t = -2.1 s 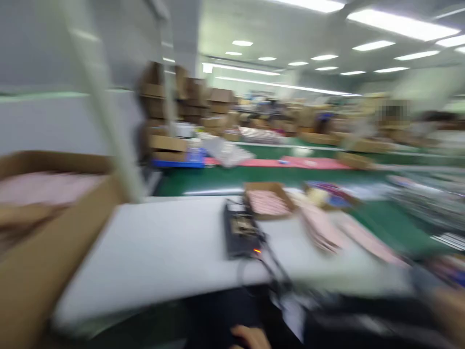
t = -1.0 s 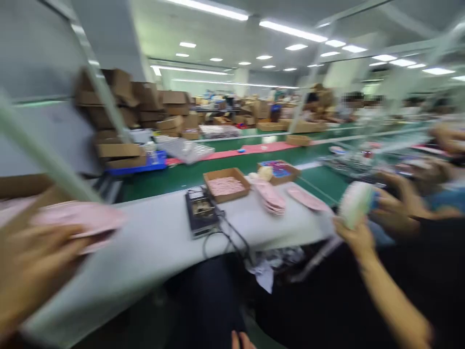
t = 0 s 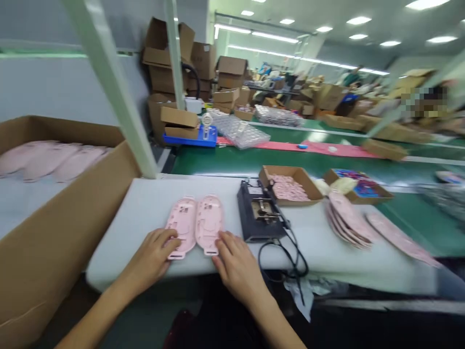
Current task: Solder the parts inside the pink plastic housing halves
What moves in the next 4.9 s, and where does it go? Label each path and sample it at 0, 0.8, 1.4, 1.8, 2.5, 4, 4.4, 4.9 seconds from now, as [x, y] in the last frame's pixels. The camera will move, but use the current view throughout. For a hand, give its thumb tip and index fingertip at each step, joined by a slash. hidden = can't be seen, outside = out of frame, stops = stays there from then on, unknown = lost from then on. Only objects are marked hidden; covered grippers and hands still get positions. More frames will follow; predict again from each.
pink plastic housing half: [181, 226] [186, 204] [186, 204] [181, 217] [186, 235] [186, 231] stops
pink plastic housing half: [209, 224] [212, 211] [212, 211] [212, 211] [215, 229] [221, 228] [220, 229] [216, 228]
small pink plastic button: hidden hidden [248, 198] [232, 202] [211, 207] hidden hidden [211, 204]
right hand: [218, 262]/[217, 246] [285, 178]/[287, 175] [399, 240]/[385, 232] [252, 208]/[244, 205] [214, 206]/[211, 209] [218, 208]/[215, 199] [218, 208]/[215, 199] [214, 195]/[209, 192]

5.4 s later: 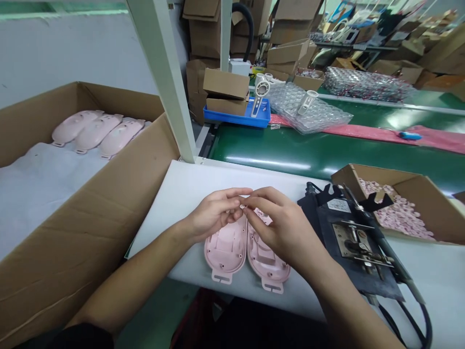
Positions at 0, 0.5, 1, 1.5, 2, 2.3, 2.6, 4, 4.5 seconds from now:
black soldering iron: [384, 244] [384, 244] [384, 244] [384, 244] [392, 239] outside [380, 265] [309, 272] [310, 272]
small pink plastic button: [242, 202] [225, 207] [226, 206] [227, 211] [228, 215] stops
left hand: [242, 202]/[255, 195] [219, 206]/[222, 210] [218, 213]/[224, 212] [217, 216]/[223, 215] [225, 216]/[232, 213] [239, 230]/[250, 229] [256, 243]/[263, 237] [258, 289]/[255, 261] [259, 292]/[254, 261]
right hand: [248, 209]/[239, 205] [230, 208]/[226, 211] [236, 204]/[224, 202] [231, 202]/[224, 198] [378, 217]/[383, 207] outside/[431, 220] [359, 259]/[354, 239] [295, 260]/[293, 257] [297, 260]/[294, 256]

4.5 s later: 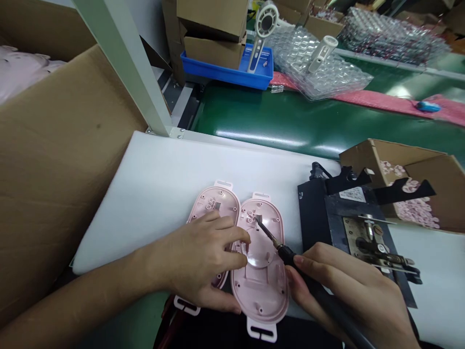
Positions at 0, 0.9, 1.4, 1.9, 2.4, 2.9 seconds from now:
black soldering iron: [310, 284] [333, 277] [273, 266] [270, 267] [264, 268] [264, 269]
left hand: [244, 313]/[240, 267] [219, 270]/[223, 243] [206, 265]/[212, 241] [204, 260]/[209, 243] stops
right hand: [296, 271]/[294, 270] [300, 253]/[301, 240] [246, 244]/[243, 243] [241, 245]/[240, 241] [239, 247]/[236, 243] [240, 248]/[237, 244]

